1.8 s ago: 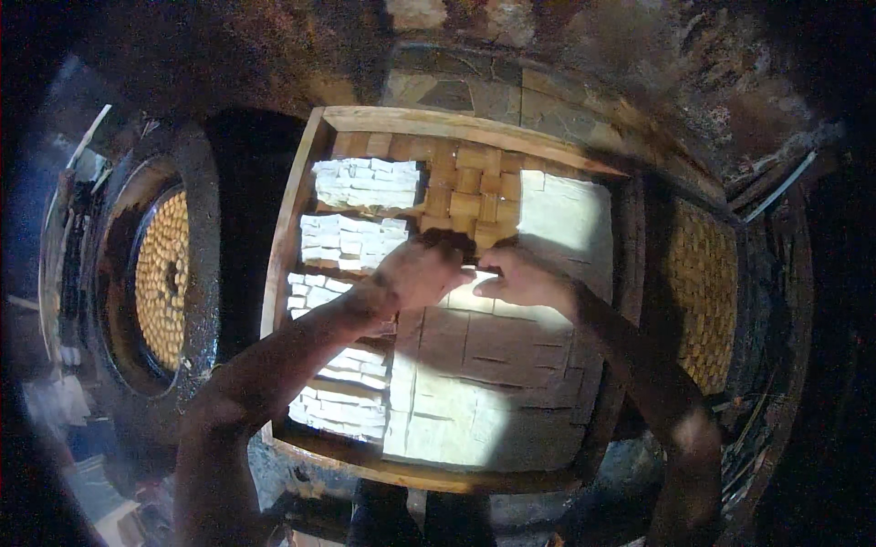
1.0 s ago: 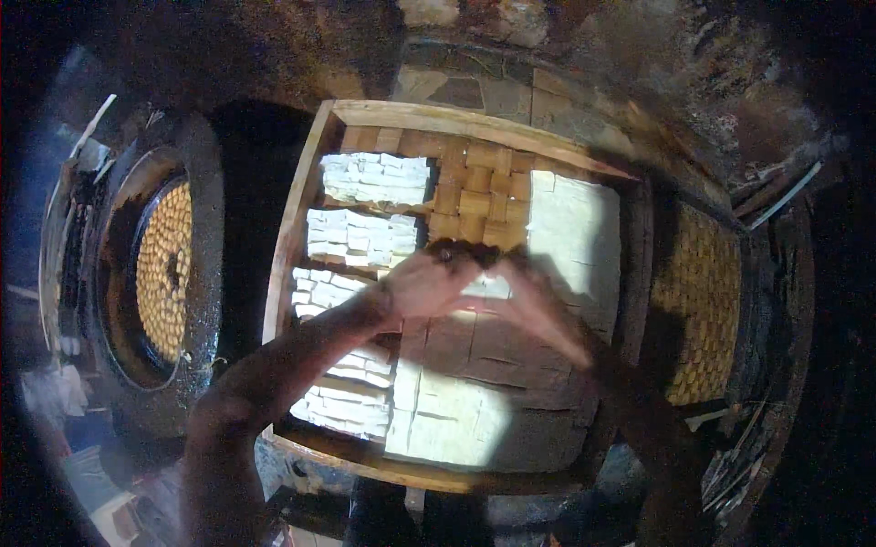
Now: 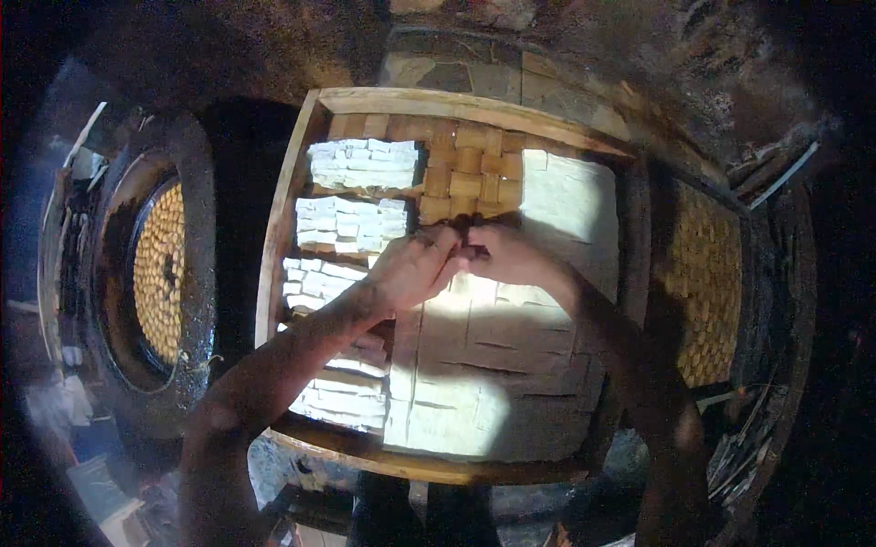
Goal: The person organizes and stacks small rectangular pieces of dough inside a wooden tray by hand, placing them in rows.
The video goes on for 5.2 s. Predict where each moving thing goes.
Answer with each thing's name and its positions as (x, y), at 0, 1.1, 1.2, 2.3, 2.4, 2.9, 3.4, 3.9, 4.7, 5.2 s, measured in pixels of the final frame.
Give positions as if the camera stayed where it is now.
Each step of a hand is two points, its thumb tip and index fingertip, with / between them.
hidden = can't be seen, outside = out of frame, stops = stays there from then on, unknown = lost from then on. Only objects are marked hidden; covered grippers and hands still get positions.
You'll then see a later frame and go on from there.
bunch of white dough pieces: (467, 267) (460, 280) (459, 280) (476, 276) (474, 276) (486, 268) (484, 268) (483, 271) (445, 280) (438, 285)
left hand: (461, 265)/(451, 246) (458, 298)/(463, 273) (458, 296)/(462, 272) (480, 270)/(485, 249) (478, 266)/(484, 247) (482, 255)/(482, 246) (470, 286)/(472, 245) (454, 298)/(463, 262) (420, 308)/(433, 259) (418, 303)/(432, 268)
right hand: (458, 267)/(465, 254) (471, 285)/(474, 274) (470, 283)/(475, 275) (488, 303)/(490, 276) (486, 303)/(488, 277) (495, 264)/(498, 244) (487, 283)/(484, 257) (493, 283)/(485, 249) (461, 292)/(464, 252) (447, 307)/(442, 261)

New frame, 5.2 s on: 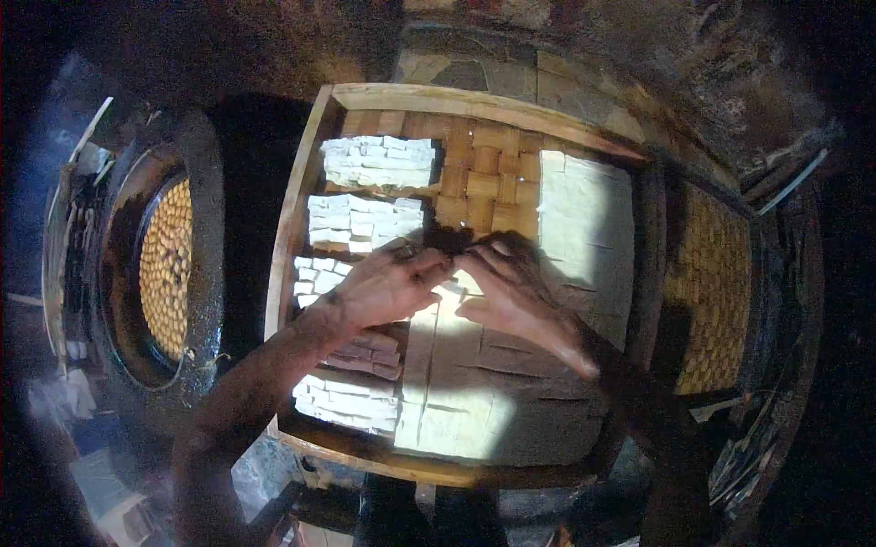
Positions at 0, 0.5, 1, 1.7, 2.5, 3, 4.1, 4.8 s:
bunch of white dough pieces: (457, 286) (444, 282) (446, 277) (448, 279) (471, 280) (493, 280) (480, 288) (490, 303)
left hand: (436, 304)/(452, 269) (430, 299)/(439, 254) (428, 282)/(456, 232) (427, 281)/(456, 242) (467, 301)/(482, 246) (484, 301)/(499, 247) (472, 303)/(478, 254) (488, 328)/(481, 268)
right hand: (465, 309)/(462, 262) (459, 300)/(453, 263) (458, 294)/(465, 269) (462, 291)/(461, 261) (484, 293)/(478, 252) (512, 303)/(511, 253) (488, 300)/(497, 258) (489, 329)/(493, 278)

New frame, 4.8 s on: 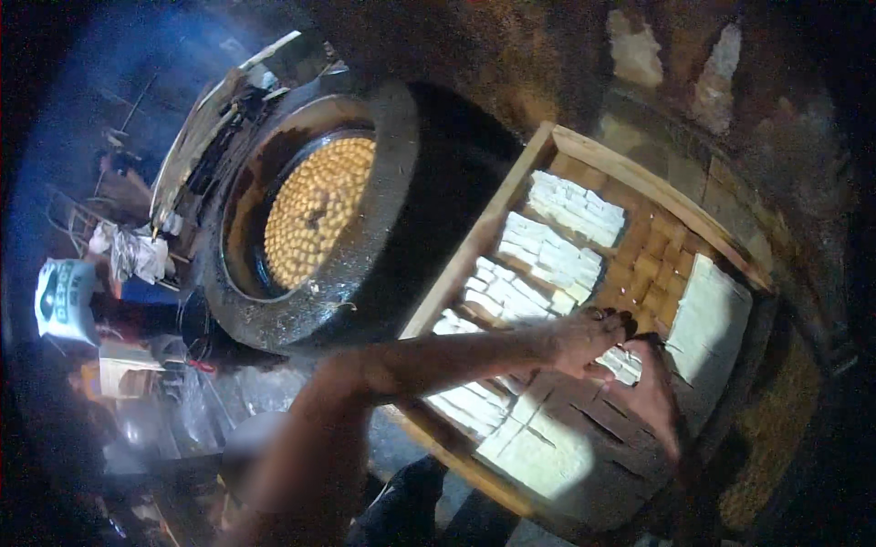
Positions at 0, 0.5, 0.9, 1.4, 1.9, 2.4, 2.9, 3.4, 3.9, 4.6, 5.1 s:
bunch of white dough pieces: (619, 362) (618, 364) (623, 366) (624, 357) (618, 383) (610, 380) (606, 391) (604, 392) (631, 351) (662, 270) (644, 258)
left hand: (608, 383)/(624, 331) (607, 379)/(627, 338) (607, 381)/(626, 342) (608, 374)/(622, 337) (610, 391)/(615, 364) (605, 397)/(617, 340) (590, 411)/(619, 359) (583, 402)/(613, 359) (629, 369)/(642, 340) (644, 293)/(668, 239) (621, 270)/(640, 228)
right hand: (607, 384)/(629, 343) (613, 394)/(638, 350) (623, 397)/(639, 351) (617, 373)/(633, 336) (601, 400)/(622, 372) (596, 398)/(620, 357) (594, 412)/(628, 361) (599, 414)/(626, 371) (624, 377)/(624, 355) (652, 304)/(677, 248) (626, 282)/(646, 222)

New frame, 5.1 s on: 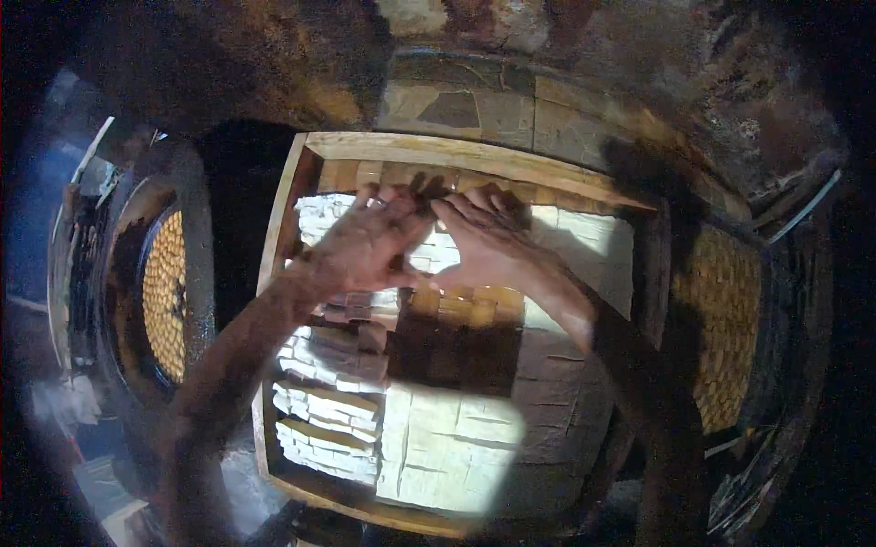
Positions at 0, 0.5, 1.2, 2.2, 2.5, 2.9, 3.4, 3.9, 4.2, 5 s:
bunch of white dough pieces: (445, 252) (458, 258) (466, 260) stops
left hand: (423, 275)/(432, 215) (416, 256)/(424, 227) (413, 259)/(417, 240) (421, 289)/(435, 214) (422, 279)/(447, 215) (431, 287)/(456, 208) (406, 381)/(418, 364) (438, 394)/(434, 368) (445, 398)/(444, 374) (459, 403)/(457, 366)
right hand: (441, 281)/(444, 200) (429, 225)/(431, 203) (436, 235)/(438, 224) (482, 253)/(479, 202) (505, 264)/(510, 216) (521, 244)/(508, 227) (482, 419)/(482, 384) (472, 396)/(478, 373) (469, 392)/(463, 367) (479, 400)/(471, 379)

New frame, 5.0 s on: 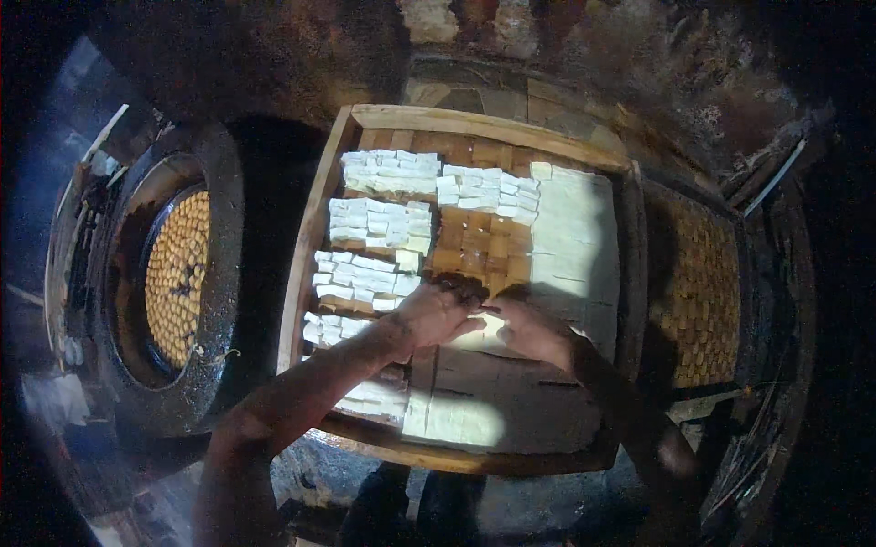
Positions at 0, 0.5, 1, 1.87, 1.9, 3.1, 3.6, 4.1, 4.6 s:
bunch of white dough pieces: (485, 328) (486, 340) (464, 331) (460, 338) (459, 337) (477, 350) (478, 349) (477, 360) (486, 369)
left hand: (482, 326)/(478, 295) (470, 352)/(467, 324) (459, 327)/(460, 294) (431, 335)/(460, 303) (432, 332)/(460, 302) (472, 359)/(475, 324) (464, 366)/(472, 329) (466, 373)/(474, 334) (485, 370)/(477, 343)
right hand: (498, 331)/(489, 311) (505, 345)/(499, 332) (482, 348)/(482, 311) (477, 340)/(478, 313) (480, 340)/(483, 314) (479, 365)/(490, 329) (484, 366)/(486, 336) (481, 357)/(482, 338) (473, 383)/(483, 353)

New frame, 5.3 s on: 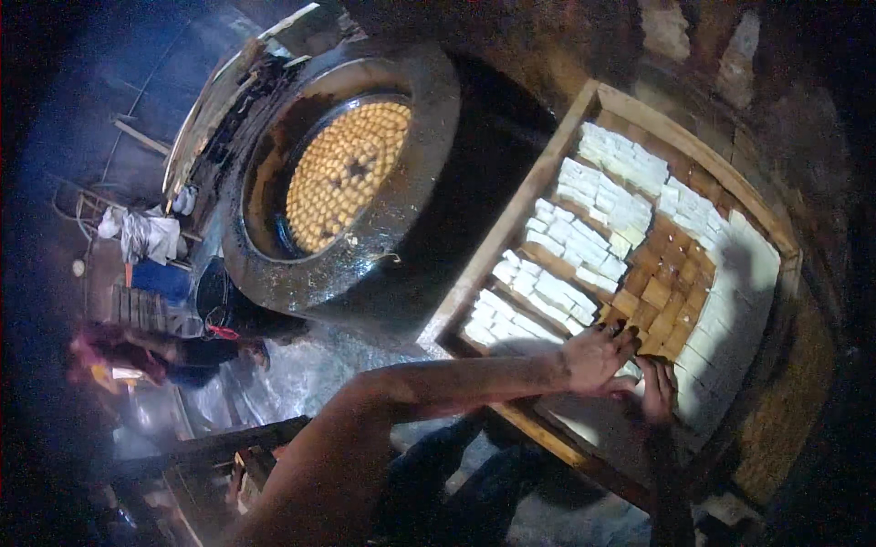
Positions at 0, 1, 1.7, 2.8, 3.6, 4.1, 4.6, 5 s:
bunch of white dough pieces: (631, 376) (624, 382) (619, 393) (608, 396) (606, 400) (608, 405) (598, 410) (642, 361)
left hand: (626, 388)/(628, 346) (614, 387)/(633, 354) (603, 386)/(630, 372) (597, 405)/(624, 356) (602, 410)/(621, 360) (591, 417)/(621, 370) (569, 409)/(605, 385) (637, 381)/(660, 341)
right hand: (633, 378)/(641, 356) (623, 403)/(637, 371) (618, 391)/(627, 376) (599, 421)/(623, 384) (630, 383)/(617, 389) (619, 402)/(619, 390) (591, 438)/(620, 388) (638, 393)/(652, 348)

